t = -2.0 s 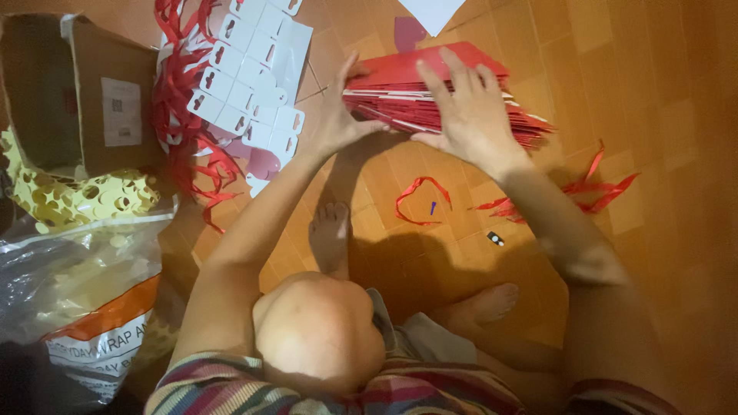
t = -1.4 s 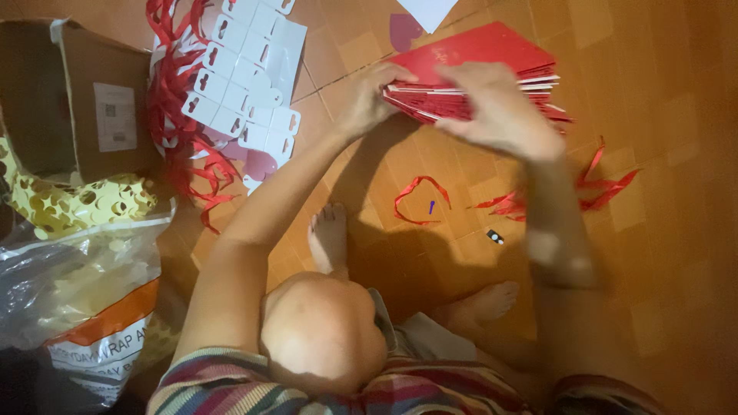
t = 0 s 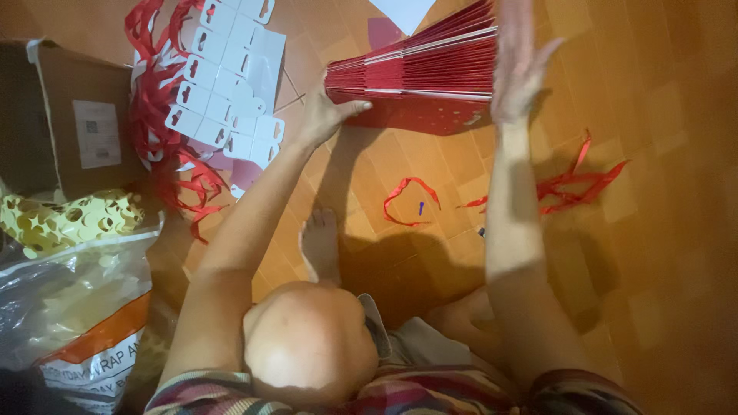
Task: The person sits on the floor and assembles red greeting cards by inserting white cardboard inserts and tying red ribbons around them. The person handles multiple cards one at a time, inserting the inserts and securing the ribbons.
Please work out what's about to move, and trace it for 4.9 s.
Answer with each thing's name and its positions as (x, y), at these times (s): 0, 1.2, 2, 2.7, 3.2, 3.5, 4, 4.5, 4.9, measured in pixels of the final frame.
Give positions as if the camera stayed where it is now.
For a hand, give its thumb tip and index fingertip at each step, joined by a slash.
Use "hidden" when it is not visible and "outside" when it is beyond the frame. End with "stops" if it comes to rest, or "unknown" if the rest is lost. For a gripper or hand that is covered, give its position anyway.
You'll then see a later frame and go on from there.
stack of red gift bags: (417, 75) (371, 93) (359, 113) (357, 109) (367, 112) (375, 110) (376, 106) (377, 97) (377, 97)
red HAPPY gift bag with gold hearts: hidden hidden hidden hidden (367, 109) (374, 107) (384, 96) (378, 93) (375, 95)
single red ribbon: (408, 181) (408, 181) (408, 181) (408, 181) (408, 181) (408, 181) (408, 181) (428, 178) (478, 178)
left hand: (370, 105)/(355, 72) (336, 119)/(329, 89) (283, 88)/(277, 84) (277, 107)/(296, 78) (326, 92)/(299, 88) (336, 101)/(307, 78) (368, 129)/(381, 91) (398, 158)/(400, 114) (397, 139)/(396, 113)
right hand: (559, 51)/(530, 2) (518, 85)/(514, 31) (529, 86)/(474, 48) (475, 110)/(427, 94) (414, 101)/(426, 87) (426, 100)/(441, 87) (455, 83)/(475, 69) (440, 203)/(449, 192) (467, 159)/(464, 146)

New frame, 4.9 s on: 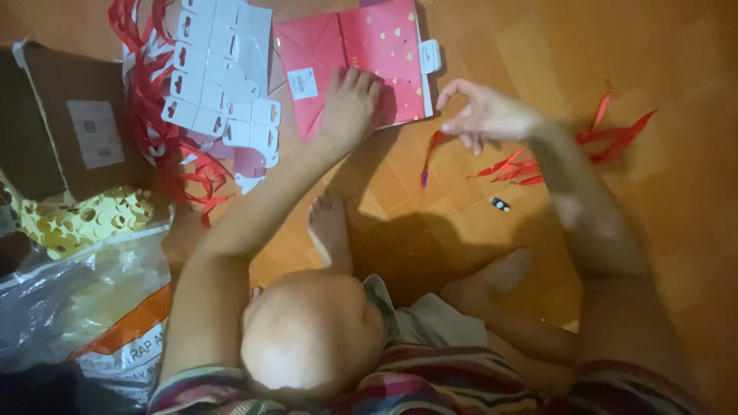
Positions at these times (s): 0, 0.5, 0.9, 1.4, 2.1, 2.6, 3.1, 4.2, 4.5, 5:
red HAPPY gift bag with gold hearts: (352, 67) (354, 65) (351, 62) (351, 62) (351, 62) (340, 60) stops
single red ribbon: (434, 144) (650, 61) (565, 52) (382, 110) (394, 98) (396, 121) (387, 139) (392, 136) (392, 136) (396, 147)
left hand: (378, 111)/(375, 84) (430, 79)/(424, 56) (364, 77)/(366, 71) (205, 71)/(198, 61) (244, 74)/(223, 73) (369, 91)/(386, 72) (367, 78)/(375, 64) (369, 78)/(372, 66) (372, 77)/(376, 68) (378, 87)/(377, 71)
right hand: (448, 126)/(446, 113) (630, 74)/(604, 69) (588, 58)/(592, 51) (418, 36)/(406, 45) (432, 40)/(419, 43) (423, 60)/(426, 57) (411, 79)/(413, 77) (394, 81)/(397, 76) (394, 76)/(396, 72) (397, 79)/(392, 78)

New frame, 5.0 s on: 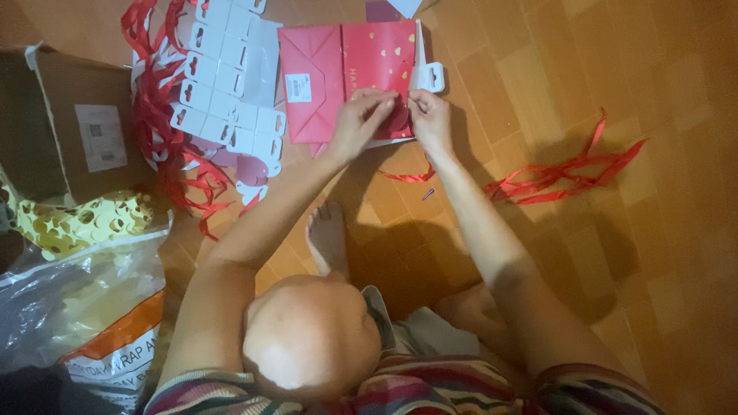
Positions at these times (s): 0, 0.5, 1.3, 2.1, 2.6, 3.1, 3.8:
red HAPPY gift bag with gold hearts: (348, 81) (345, 78) (346, 82) (343, 81) (339, 80) (342, 80) (329, 81)
single red ribbon: (421, 175) (413, 175) (361, 78) (379, 101) (391, 76) (392, 102) (415, 54)
left hand: (391, 108)/(391, 93) (395, 98)/(387, 95) (299, 41)/(303, 45) (390, 59)/(388, 57) (388, 63)/(385, 62) (402, 68)/(383, 59) (374, 61)/(366, 60)
right hand: (408, 99)/(403, 98) (406, 100)/(418, 70) (395, 104)/(399, 96) (409, 68)/(413, 54) (407, 65)/(404, 52) (402, 68)/(403, 63) (475, 51)/(473, 43)

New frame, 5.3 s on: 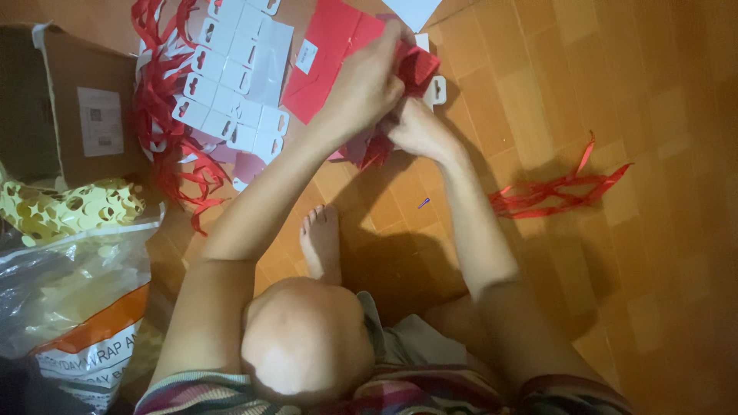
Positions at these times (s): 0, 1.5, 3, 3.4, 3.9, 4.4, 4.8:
red HAPPY gift bag with gold hearts: (352, 67) (367, 55) (555, 41) stops
single red ribbon: (398, 104) hidden hidden hidden (596, 39) stops
small bunch of red ribbons: (559, 191) (559, 191) (582, 179) (560, 157) (552, 158) (574, 183) (572, 183)
left hand: (393, 78)/(405, 41) (399, 47)/(378, 6) (390, 149)/(410, 122) (391, 153)/(397, 118) (192, 57)/(184, 46) unknown
right hand: (385, 122)/(383, 119) (432, 87)/(445, 66) (506, 165)/(507, 150) (483, 111)/(493, 96) (489, 117)/(499, 110) (514, 163)/(522, 160) (509, 154)/(523, 160)

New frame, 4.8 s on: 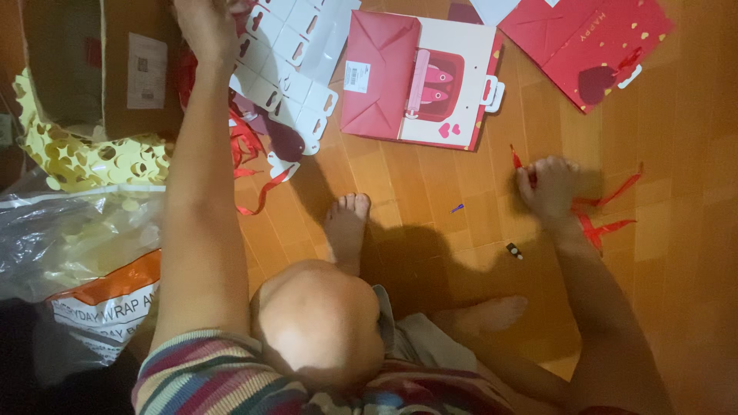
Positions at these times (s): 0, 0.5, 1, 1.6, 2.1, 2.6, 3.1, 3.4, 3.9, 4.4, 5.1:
white ribbon: hidden hidden hidden (392, 38) (427, 72) (556, 149) (522, 161) (524, 155) (511, 156) (511, 153) (510, 146)
left hand: outside (237, 12)/outside (236, 18)/(224, 5) (374, 38)/(375, 33) (331, 80)/(339, 69) (400, 104)/(406, 96) (463, 123)/(452, 87) (461, 115)/(448, 83) (434, 103)/(439, 99) (437, 104)/(444, 102) (437, 109)/(437, 107)
right hand: (521, 169)/(534, 178) (517, 171)/(526, 173) (534, 155)/(541, 149) (439, 80)/(433, 73) (538, 70)/(527, 61) (512, 89)/(514, 88) (479, 98)/(484, 98) (485, 93)/(487, 97) (448, 106)/(451, 104) (447, 108)/(452, 110) (460, 106)/(467, 86)

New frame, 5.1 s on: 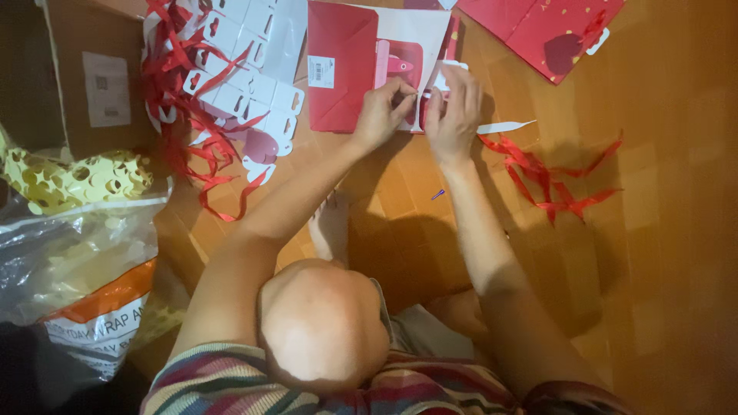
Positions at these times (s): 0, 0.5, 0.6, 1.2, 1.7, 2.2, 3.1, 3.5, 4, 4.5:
brown cardboard box: (67, 76) (67, 76) (67, 76) (67, 61) (215, 70) (216, 66) (229, 71) stops
red tag strip with white heart: hidden hidden hidden hidden hidden hidden (282, 27) (365, 82) (366, 83) (349, 92)
left hand: (411, 96)/(411, 94) (373, 85)/(373, 75) (323, 68)/(321, 53) (62, 43)/(44, 29) (258, 77)/(256, 56) (212, 65)/(216, 53) (230, 43)/(228, 45) (345, 79)/(329, 69) (349, 93)/(325, 61) (339, 60)/(336, 46)
right hand: (433, 91)/(439, 69) (412, 95)/(415, 91) stops

